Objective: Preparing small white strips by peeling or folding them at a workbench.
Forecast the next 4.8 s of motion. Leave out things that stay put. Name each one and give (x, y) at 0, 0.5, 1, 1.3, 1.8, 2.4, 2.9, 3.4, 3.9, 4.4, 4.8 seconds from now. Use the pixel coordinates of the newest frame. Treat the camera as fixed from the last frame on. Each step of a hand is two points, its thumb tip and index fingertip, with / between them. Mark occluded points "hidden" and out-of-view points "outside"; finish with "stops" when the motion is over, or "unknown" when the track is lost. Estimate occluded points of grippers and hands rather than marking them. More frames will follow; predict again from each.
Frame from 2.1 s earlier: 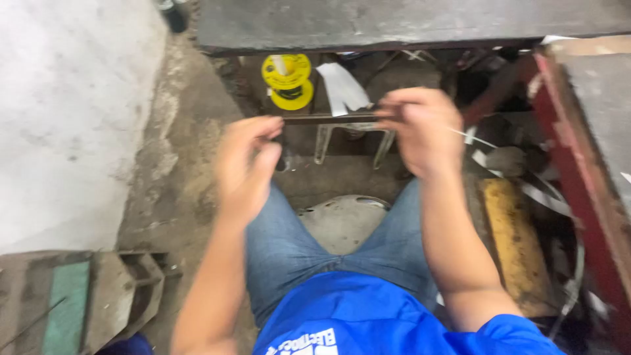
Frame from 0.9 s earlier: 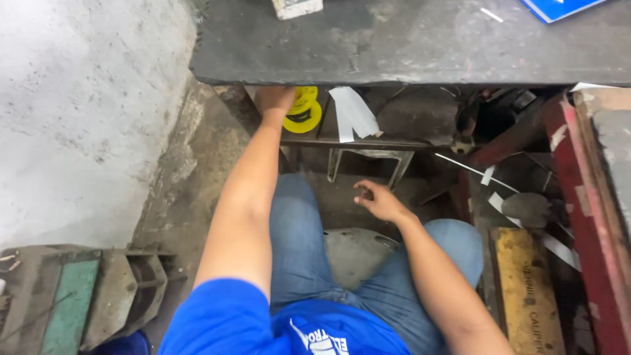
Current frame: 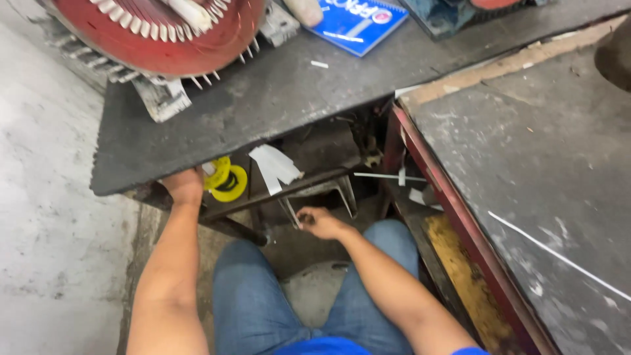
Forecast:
white paper strip: hidden (249, 228) (287, 248) (285, 250) (291, 259) (296, 256) (281, 255) (276, 258) (278, 255) (288, 227) (288, 237)
left hand: (196, 160)/(189, 159) (240, 235)/(240, 234) (277, 248)/(274, 246) (268, 247)/(274, 245) (284, 259)/(288, 257) (294, 256)/(296, 256) (276, 257)/(277, 259) (261, 262)/(262, 265) (249, 261)/(250, 264) (269, 241)/(268, 233) (283, 243)/(283, 236)
right hand: (299, 226)/(296, 217) (305, 225)/(302, 208) (291, 253)/(285, 242) (284, 255)/(282, 247) (296, 257)/(296, 260) (297, 256)/(301, 259) (287, 256)/(292, 259) (291, 257)/(296, 263) (308, 253)/(313, 260) (313, 208)/(329, 208) (290, 242)/(286, 234)

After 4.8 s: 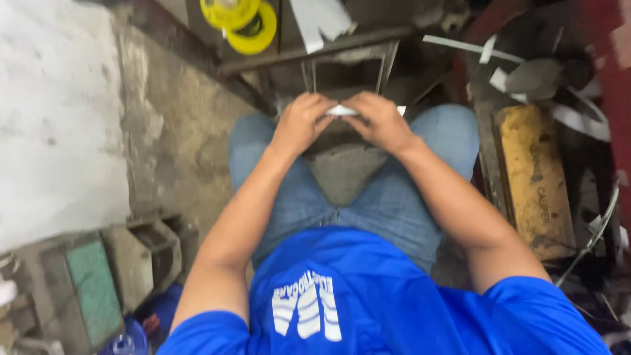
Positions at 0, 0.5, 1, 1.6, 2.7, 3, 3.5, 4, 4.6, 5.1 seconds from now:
white paper strip: (342, 110) (344, 109) (344, 102) (325, 74) (333, 78) (336, 71) (330, 80) (333, 77) (323, 78) (319, 78)
left hand: (333, 116)/(335, 108) (339, 111)/(338, 110) (337, 104)/(334, 107) (317, 71)/(315, 80) (327, 76)/(325, 82) (325, 76)/(322, 75) (337, 85)/(333, 72) (330, 75)/(327, 83) (330, 80)/(328, 73) (206, 11)/(191, 4)
right hand: (344, 117)/(342, 107) (348, 112)/(348, 109) (347, 105)/(349, 104) (329, 76)/(332, 79) (338, 79)/(340, 80) (343, 75)/(341, 60) (338, 82)/(336, 74) (336, 78)/(336, 78) (339, 81)/(339, 63) (348, 69)/(345, 69)

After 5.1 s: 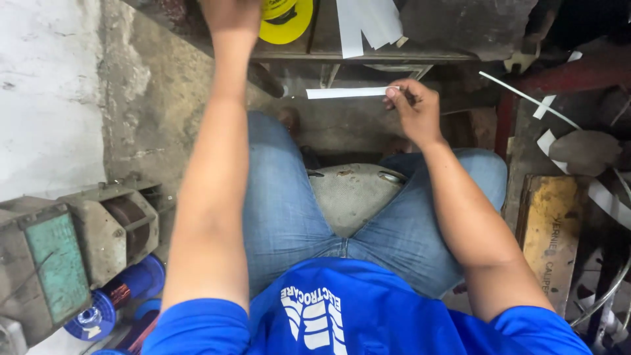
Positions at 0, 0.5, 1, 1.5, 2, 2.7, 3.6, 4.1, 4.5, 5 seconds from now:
white paper strip: (352, 93) (356, 90) (375, 89) (380, 164) (384, 154) (385, 151) (388, 148) (390, 151) (384, 149) (385, 162)
bundle of white paper strips: hidden hidden (249, 40) (346, 119) (367, 93) (386, 83) (392, 79) (386, 84) (382, 83) (356, 104)
right hand: (388, 91)/(385, 91) (391, 89)/(390, 89) (413, 83)/(418, 92) (351, 136)/(347, 122) (356, 118)/(363, 103) (364, 103)/(367, 102) (370, 104)/(371, 101) (369, 107)/(369, 104) (365, 107)/(369, 106) (359, 133)/(360, 124)

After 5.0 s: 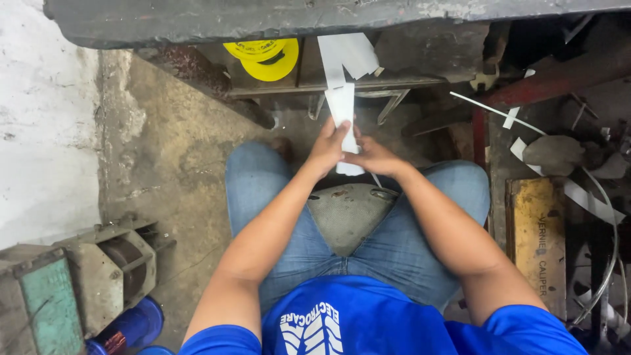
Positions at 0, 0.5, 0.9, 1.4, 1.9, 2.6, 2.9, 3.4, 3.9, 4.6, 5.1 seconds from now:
white paper strip: (376, 178) (384, 163) (363, 136) (230, 51) hidden hidden hidden hidden hidden hidden hidden
bundle of white paper strips: (343, 126) (307, 56) (335, 52) stops
white paper strip: hidden hidden hidden hidden hidden hidden hidden (361, 124) (367, 142) (353, 126) (352, 144)
left hand: (350, 119)/(348, 115) (348, 56)/(343, 37) (367, 114)/(358, 105) (237, 61)/(234, 54) (236, 25)/(220, 3) (325, 54)/(327, 45) (321, 56)/(323, 54) (355, 132)/(353, 127) (352, 127)/(347, 125) (344, 124)/(339, 122) (349, 145)/(348, 139)
right hand: (348, 154)/(348, 146) (348, 137)/(349, 129) (379, 109)/(371, 100) (396, 100)/(388, 84) (382, 101)/(372, 93) (367, 110)/(360, 108) (367, 110)/(359, 108) (362, 111)/(357, 105) (355, 142)/(358, 126) (356, 135)/(357, 125) (356, 147)/(357, 145)

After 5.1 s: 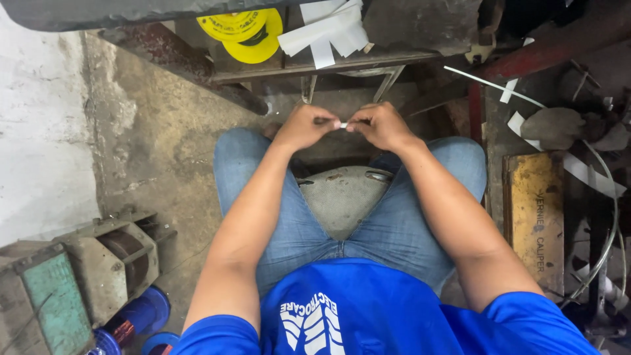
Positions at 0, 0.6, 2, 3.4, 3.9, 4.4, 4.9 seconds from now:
white paper strip: (344, 125) (346, 141) (343, 144) (331, 125) (330, 123) (331, 117) (336, 120)
left hand: (341, 126)/(340, 119) (342, 139)/(345, 143) (316, 139)/(323, 142) (316, 131)/(317, 125) (322, 124)/(320, 129) (317, 126)/(317, 121) (325, 125)/(326, 121)
right hand: (348, 128)/(349, 126) (348, 142)/(350, 142) (349, 147)/(352, 150) (341, 129)/(333, 113) (333, 128)/(333, 125) (340, 125)/(340, 114) (338, 126)/(338, 118)

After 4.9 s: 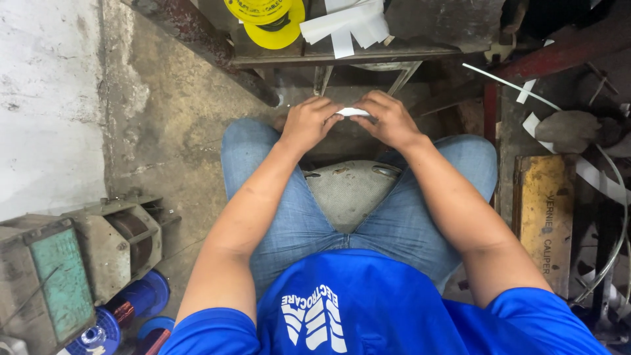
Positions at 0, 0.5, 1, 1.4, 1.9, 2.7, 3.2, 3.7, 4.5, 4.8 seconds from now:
white paper strip: (351, 111) (347, 114) (346, 110) (347, 113) (348, 106) (245, 19) hidden hidden hidden hidden
left hand: (340, 116)/(341, 112) (341, 114)/(337, 119) (342, 118)/(344, 103) (343, 115)/(339, 118) (334, 112)/(334, 110) (243, 36)/(237, 22) outside (342, 33)/(341, 13) (333, 28)/(335, 6) (336, 26)/(340, 5)
right hand: (353, 117)/(353, 109) (351, 115)/(354, 115) (355, 114)/(355, 108) (352, 116)/(353, 114) (358, 110)/(358, 103) (374, 97)/(369, 90) (365, 102)/(361, 97) (361, 103)/(357, 99) (358, 104)/(353, 100) (358, 105)/(352, 100)

